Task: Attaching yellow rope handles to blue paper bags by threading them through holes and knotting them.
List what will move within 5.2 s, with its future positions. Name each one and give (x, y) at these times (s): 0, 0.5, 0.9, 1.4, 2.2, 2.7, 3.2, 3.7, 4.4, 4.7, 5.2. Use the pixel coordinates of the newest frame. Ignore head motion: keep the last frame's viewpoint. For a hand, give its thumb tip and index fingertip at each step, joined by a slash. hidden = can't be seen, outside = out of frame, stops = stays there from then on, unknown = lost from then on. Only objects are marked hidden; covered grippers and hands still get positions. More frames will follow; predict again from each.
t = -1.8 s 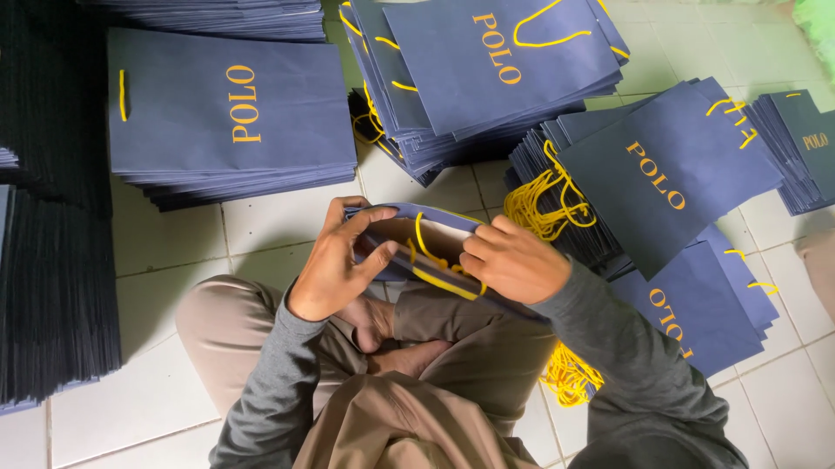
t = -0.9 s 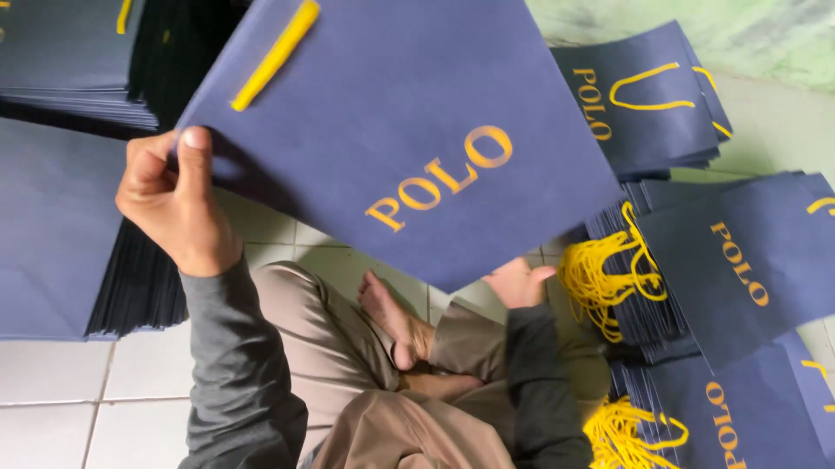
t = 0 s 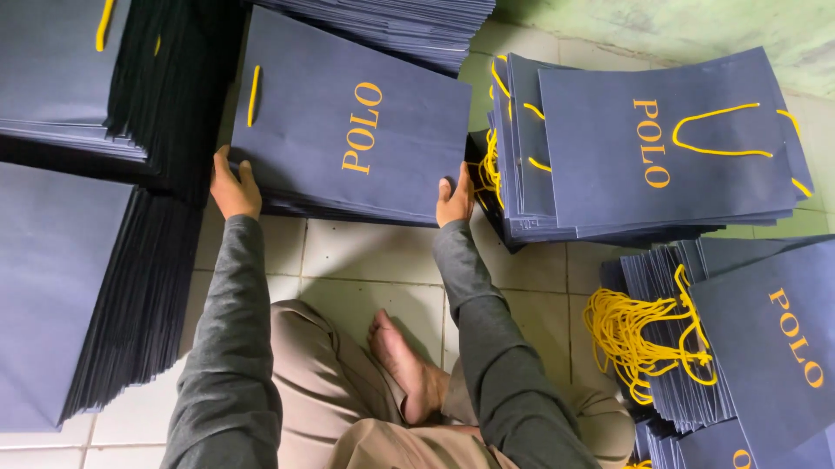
blue POLO paper bag with yellow handles: (663, 141) (663, 141) (663, 141) (670, 131) (706, 194) (628, 298) (549, 358) (548, 432) outside outside outside
left hand: (245, 159)/(226, 143) (310, 145)/(286, 121) (555, 191)/(562, 164) (569, 215)/(574, 186) (566, 329)/(565, 312) (462, 309)/(419, 256) (490, 353)/(463, 302) (490, 437)/(481, 408) outside outside/(470, 448) (470, 440)/(485, 389)
right hand: (442, 180)/(464, 161) (482, 236)/(498, 211) (646, 214)/(675, 216) (635, 186)/(693, 199) (755, 247)/(816, 239) (685, 354)/(737, 344) (601, 359)/(604, 347) outside/(643, 415) outside/(590, 465) outside/(608, 463) outside

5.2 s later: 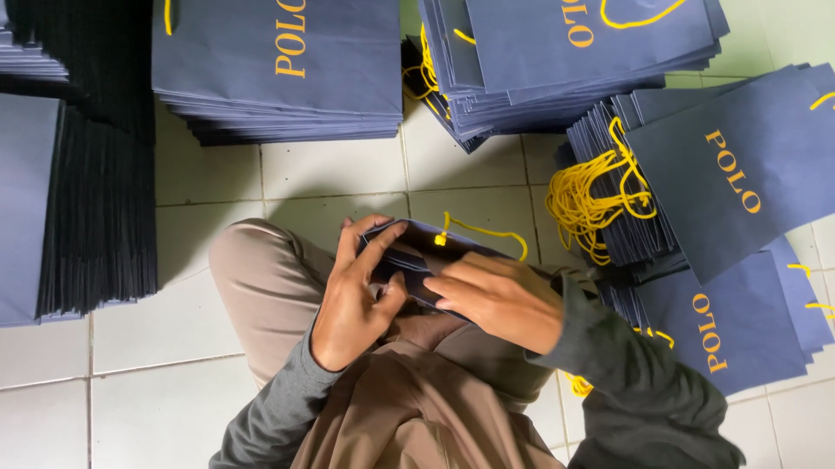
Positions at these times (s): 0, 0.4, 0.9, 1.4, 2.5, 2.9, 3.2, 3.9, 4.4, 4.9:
blue POLO paper bag with yellow handles: (450, 267) (468, 278) (472, 268) (464, 266) (466, 281) (472, 283) (473, 282) (467, 274) (393, 206) (274, 33)
left hand: (398, 278)/(402, 225) (398, 274)/(404, 216) (387, 264)/(394, 206) (390, 269)/(393, 207) (394, 268)/(404, 207) (391, 264)/(404, 204) (393, 263)/(409, 204) (395, 248)/(412, 188) (253, 169)/(252, 118) (87, 94)/(87, 77)
right hand: (442, 295)/(428, 283) (519, 260)/(500, 254) (499, 321)/(494, 314) (506, 298)/(497, 302) (516, 271)/(499, 272) (558, 263)/(559, 268) (543, 272)/(550, 270) (507, 288)/(498, 277) (524, 270)/(523, 207) (414, 151)/(430, 127)

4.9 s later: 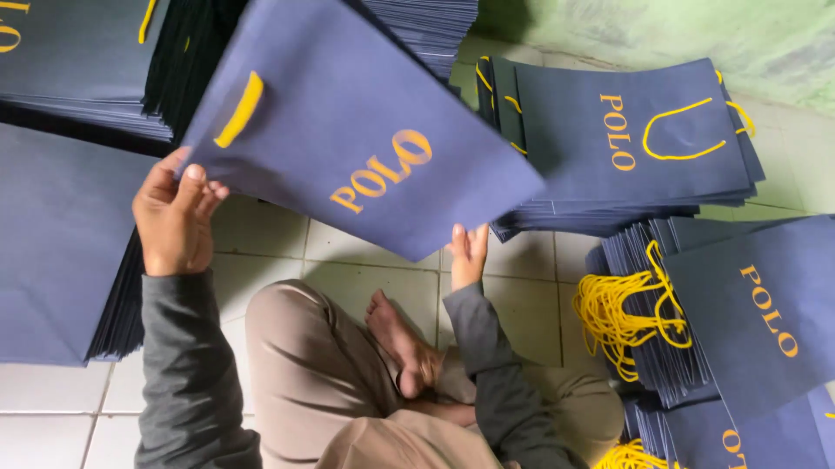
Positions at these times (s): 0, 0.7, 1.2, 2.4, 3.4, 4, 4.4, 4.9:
blue POLO paper bag with yellow handles: (359, 130) (332, 115) (349, 110) stops
blue POLO paper bag with yellow handles: (630, 133) (630, 133) (630, 133) (594, 180) (500, 321) (498, 316) (497, 330) (502, 325)
left hand: (196, 169)/(197, 153) (239, 158)/(221, 141) (254, 144)/(228, 116) (486, 250)/(486, 222) (439, 284)/(439, 279) (434, 300)/(456, 261) stops
right hand: (457, 231)/(474, 210) (432, 151)/(444, 136) (422, 177)/(441, 153) (609, 236)/(636, 228) (577, 404)/(609, 335) (479, 315)/(469, 310) (535, 351)/(526, 336) (549, 340)/(544, 339)

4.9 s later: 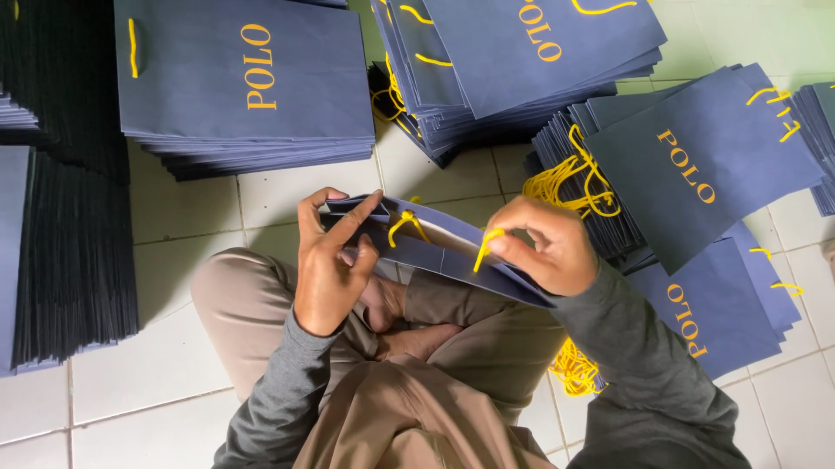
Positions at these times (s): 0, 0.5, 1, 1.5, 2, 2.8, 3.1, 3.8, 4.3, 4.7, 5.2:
blue POLO paper bag with yellow handles: (437, 250) (437, 264) (434, 264) (444, 272) (434, 241) (281, 81) (212, 33) (236, 67) stops
blue POLO paper bag with yellow handles: (548, 29) (548, 29) (548, 29) (548, 29) (548, 29) (548, 29) (548, 29) (548, 29) (548, 29) (548, 29) (510, 50)
left hand: (365, 242)/(380, 195) (372, 245)/(389, 196) (366, 243)/(387, 192) (372, 245)/(396, 196) (384, 229)/(386, 192) outside outside (133, 124)/(112, 103) (127, 124)/(104, 106) (327, 67)/(325, 40) (449, 96)/(442, 74)
right hand: (482, 252)/(478, 252) (418, 216)/(404, 225) (489, 247)/(484, 250) (446, 241)/(449, 239) (486, 256)/(481, 253) (472, 196)/(475, 171) (364, 144)/(368, 106) (340, 142)/(360, 104) (343, 157)/(351, 95) (456, 141)/(461, 134) (488, 138)/(495, 140)

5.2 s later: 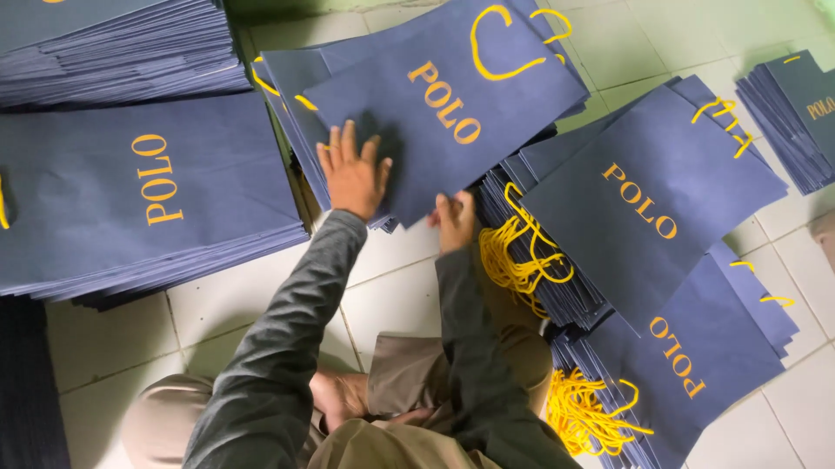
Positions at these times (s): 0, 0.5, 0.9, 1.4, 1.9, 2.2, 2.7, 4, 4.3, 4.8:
blue POLO paper bag with yellow handles: (446, 104) (383, 180) (354, 317) (337, 440) (333, 446) (335, 438) (328, 443) outside (349, 465) outside
left hand: (388, 164)/(376, 141) (304, 166)/(272, 139) (250, 339)/(211, 308) (255, 414)/(205, 376) (269, 449)/(267, 426) (268, 459)/(246, 396) (259, 459)/(245, 391) (268, 458)/(267, 379) stops
right hand: (441, 196)/(450, 194) (454, 266)/(465, 246) (432, 310)/(443, 277) (463, 384)/(461, 319) (347, 419)/(314, 411) (317, 450)/(314, 437) (378, 425)/(378, 419) outside (396, 440)/(393, 432) (378, 461)/outside

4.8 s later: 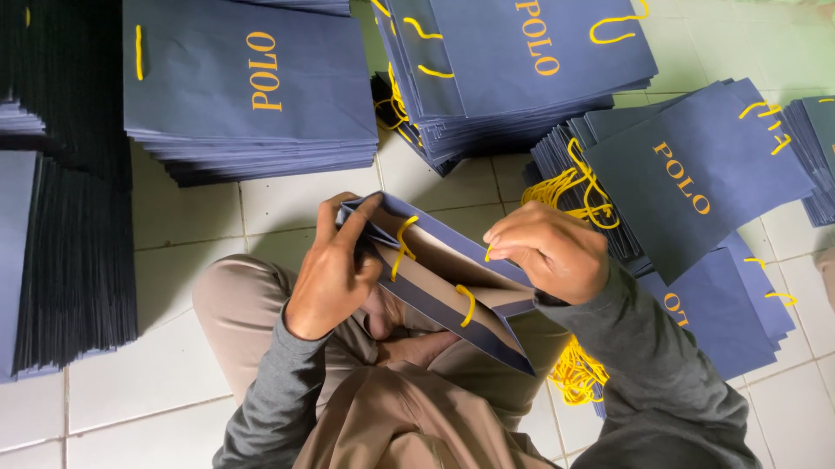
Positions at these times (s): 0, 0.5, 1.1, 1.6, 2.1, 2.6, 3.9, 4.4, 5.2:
blue POLO paper bag with yellow handles: (444, 276) (448, 263) (444, 183) (229, 35) (240, 74) (241, 58) stops
blue POLO paper bag with yellow handles: (548, 39) (548, 39) (548, 39) (548, 39) (548, 39) (548, 39) (498, 86) (420, 195) (422, 239)
left hand: (366, 265)/(381, 195) (389, 253)/(399, 202) (279, 150)/(267, 139) (21, 99)/outside (138, 121)/(117, 107) (156, 97)/(112, 70) (432, 205)/(423, 173) (318, 163)/(299, 119) (360, 242)/(367, 211)
right hand: (487, 241)/(486, 247) (474, 276)/(477, 263) (637, 188)/(602, 153) (376, 138)/(386, 98) (358, 115)/(370, 94) (344, 137)/(352, 105) (531, 118)/(560, 107) (477, 240)/(486, 217) (493, 262)/(487, 243)

